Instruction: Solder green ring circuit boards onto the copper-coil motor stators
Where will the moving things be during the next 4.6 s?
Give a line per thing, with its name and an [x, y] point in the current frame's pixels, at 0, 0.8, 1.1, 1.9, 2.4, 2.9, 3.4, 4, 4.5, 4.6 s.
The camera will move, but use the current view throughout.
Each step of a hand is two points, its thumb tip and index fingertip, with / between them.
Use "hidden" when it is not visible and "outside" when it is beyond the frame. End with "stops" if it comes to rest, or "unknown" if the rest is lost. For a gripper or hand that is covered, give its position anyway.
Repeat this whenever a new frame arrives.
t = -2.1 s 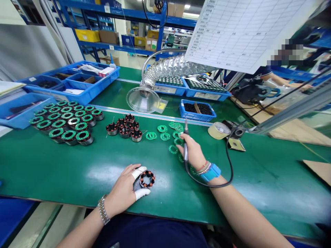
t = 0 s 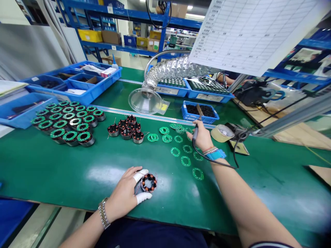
soldering iron: [195, 134] [217, 152] [224, 160] [203, 165] [156, 139] [172, 153] [185, 178] [171, 151] [169, 138] [161, 136]
green ring circuit board: [198, 174] [198, 174] [198, 174] [196, 173] [220, 173] stops
right hand: [188, 133]/[191, 124] [207, 147]/[212, 141] [214, 153]/[217, 147] [192, 162]/[194, 152] [153, 144]/[149, 134] [166, 156]/[165, 146] [177, 175]/[177, 164] [168, 152]/[164, 144] [166, 139]/[162, 131] [159, 137]/[154, 130]

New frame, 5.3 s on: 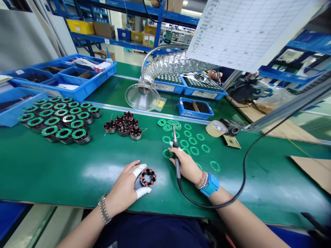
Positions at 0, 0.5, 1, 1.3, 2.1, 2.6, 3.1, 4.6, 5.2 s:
soldering iron: [177, 160] [184, 187] [181, 192] [183, 194] [181, 197] [218, 191] [216, 187] [216, 187] [225, 185]
copper-coil motor stator: [147, 178] [148, 178] [148, 189] [149, 192] [154, 195] [154, 188] stops
left hand: [148, 188]/[145, 167] [148, 187]/[147, 165] [148, 196]/[152, 177] [151, 201]/[153, 181] [154, 200]/[163, 182] [154, 195]/[164, 178] [155, 194]/[165, 177] [153, 193]/[163, 175] [153, 192]/[163, 176]
right hand: [172, 158]/[168, 150] [175, 183]/[172, 174] [169, 187]/[167, 182] [172, 187]/[170, 180] [172, 189]/[167, 186] [197, 183]/[193, 178] [192, 184]/[189, 182] [191, 184]/[188, 182] [204, 178]/[201, 175]

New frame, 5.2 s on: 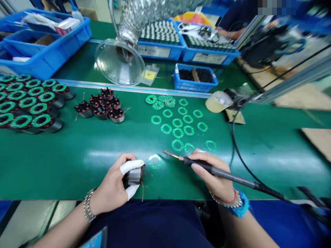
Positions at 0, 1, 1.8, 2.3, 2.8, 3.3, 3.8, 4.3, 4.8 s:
soldering iron: [217, 172] [179, 180] [146, 184] [146, 182] [145, 182] [144, 183] [145, 182] [144, 182] [150, 180]
green ring circuit board: [155, 161] [158, 163] [134, 172] [137, 174] [137, 173] [137, 172] stops
left hand: [135, 179]/[145, 163] [142, 182]/[137, 158] [130, 178]/[134, 159] [134, 180]/[135, 159] [130, 179]/[133, 159] [130, 178]/[133, 159] [131, 177]/[133, 160] [132, 177]/[133, 160] [134, 178]/[132, 160]
right hand: [193, 164]/[189, 160] [162, 169]/[159, 164] [125, 189]/[129, 166] [126, 190]/[128, 166] [127, 186]/[126, 165] [129, 185]/[126, 165] [130, 180]/[131, 163] [131, 178]/[130, 163] [132, 181]/[139, 160]

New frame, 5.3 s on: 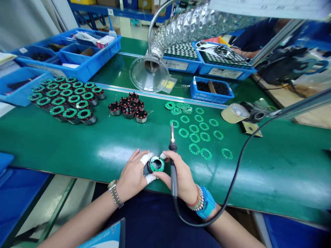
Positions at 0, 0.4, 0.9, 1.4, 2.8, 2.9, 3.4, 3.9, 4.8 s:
soldering iron: [173, 171] [174, 171] [167, 177] [198, 183] [177, 172] [177, 172] [173, 180] [166, 183] [208, 192]
copper-coil motor stator: [154, 165] [156, 167] [153, 169] [155, 167] [155, 167] [155, 167] [157, 169] [153, 172] [156, 170]
green ring circuit board: [157, 164] [158, 165] [154, 169] [157, 166] [156, 166] [157, 166] [157, 169] [154, 172] [157, 168]
left hand: [155, 174]/[154, 155] [150, 164]/[149, 166] [155, 163]/[149, 164] [153, 161]/[149, 164] [149, 161]/[148, 163] [145, 164]/[148, 163] [153, 172]/[148, 173] [154, 170]/[150, 171] [151, 170]/[147, 173]
right hand: [155, 173]/[163, 154] [156, 173]/[163, 155] [157, 167]/[150, 162] [179, 173]/[173, 161] [161, 173]/[155, 160] [160, 173]/[156, 160] [158, 177]/[159, 162] [158, 169]/[146, 166] [184, 182]/[174, 178]

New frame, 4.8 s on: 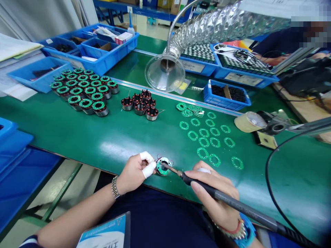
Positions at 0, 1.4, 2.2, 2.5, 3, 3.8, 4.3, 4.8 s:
soldering iron: [220, 196] [182, 179] [182, 181] [182, 180] [182, 181] [188, 179] [183, 177] [183, 178]
left hand: [158, 166]/[154, 169] [156, 164]/[152, 173] [150, 166]/[149, 171] [152, 166]/[151, 173] [153, 167]/[154, 170] [149, 177]/[158, 169] [160, 162]/[151, 166] [157, 160]/[154, 165]
right hand: [193, 183]/[184, 177] [164, 174]/[166, 161] [165, 174]/[166, 161] [165, 174]/[166, 161] [165, 174]/[165, 161] [169, 177]/[171, 159] [167, 175]/[169, 160] [167, 176]/[169, 160]

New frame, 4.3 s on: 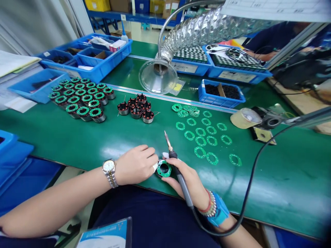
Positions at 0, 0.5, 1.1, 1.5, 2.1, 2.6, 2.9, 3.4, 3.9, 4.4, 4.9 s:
soldering iron: [180, 178] [180, 179] [180, 178] [183, 175] [185, 178] [184, 179] [185, 180] [185, 181] [184, 182] [191, 181] [211, 171]
copper-coil motor stator: [163, 169] [163, 169] [163, 168] [161, 166] [165, 166] [166, 166] [166, 167] [166, 168] [166, 168] [152, 159] [105, 106]
green ring circuit board: [164, 168] [164, 168] [164, 168] [163, 165] [168, 165] [168, 165] [168, 166] [167, 167] [167, 166] [153, 158] [105, 103]
left hand: [157, 164]/[149, 169] [154, 163]/[151, 167] [153, 169]/[159, 161] [152, 172]/[157, 161] [163, 171]/[164, 157] [161, 174]/[163, 159] [157, 173]/[161, 160] [157, 175]/[160, 161] [153, 176]/[163, 163] [155, 166]/[155, 149] [111, 109]/[110, 99]
right hand: [165, 177]/[165, 162] [165, 177]/[165, 162] [165, 178]/[165, 162] [167, 173]/[169, 156] [169, 174]/[170, 157] [169, 173]/[171, 159] [168, 174]/[171, 159] [168, 175]/[171, 160] [168, 175]/[171, 160] [174, 173]/[181, 158] [193, 161]/[203, 148]

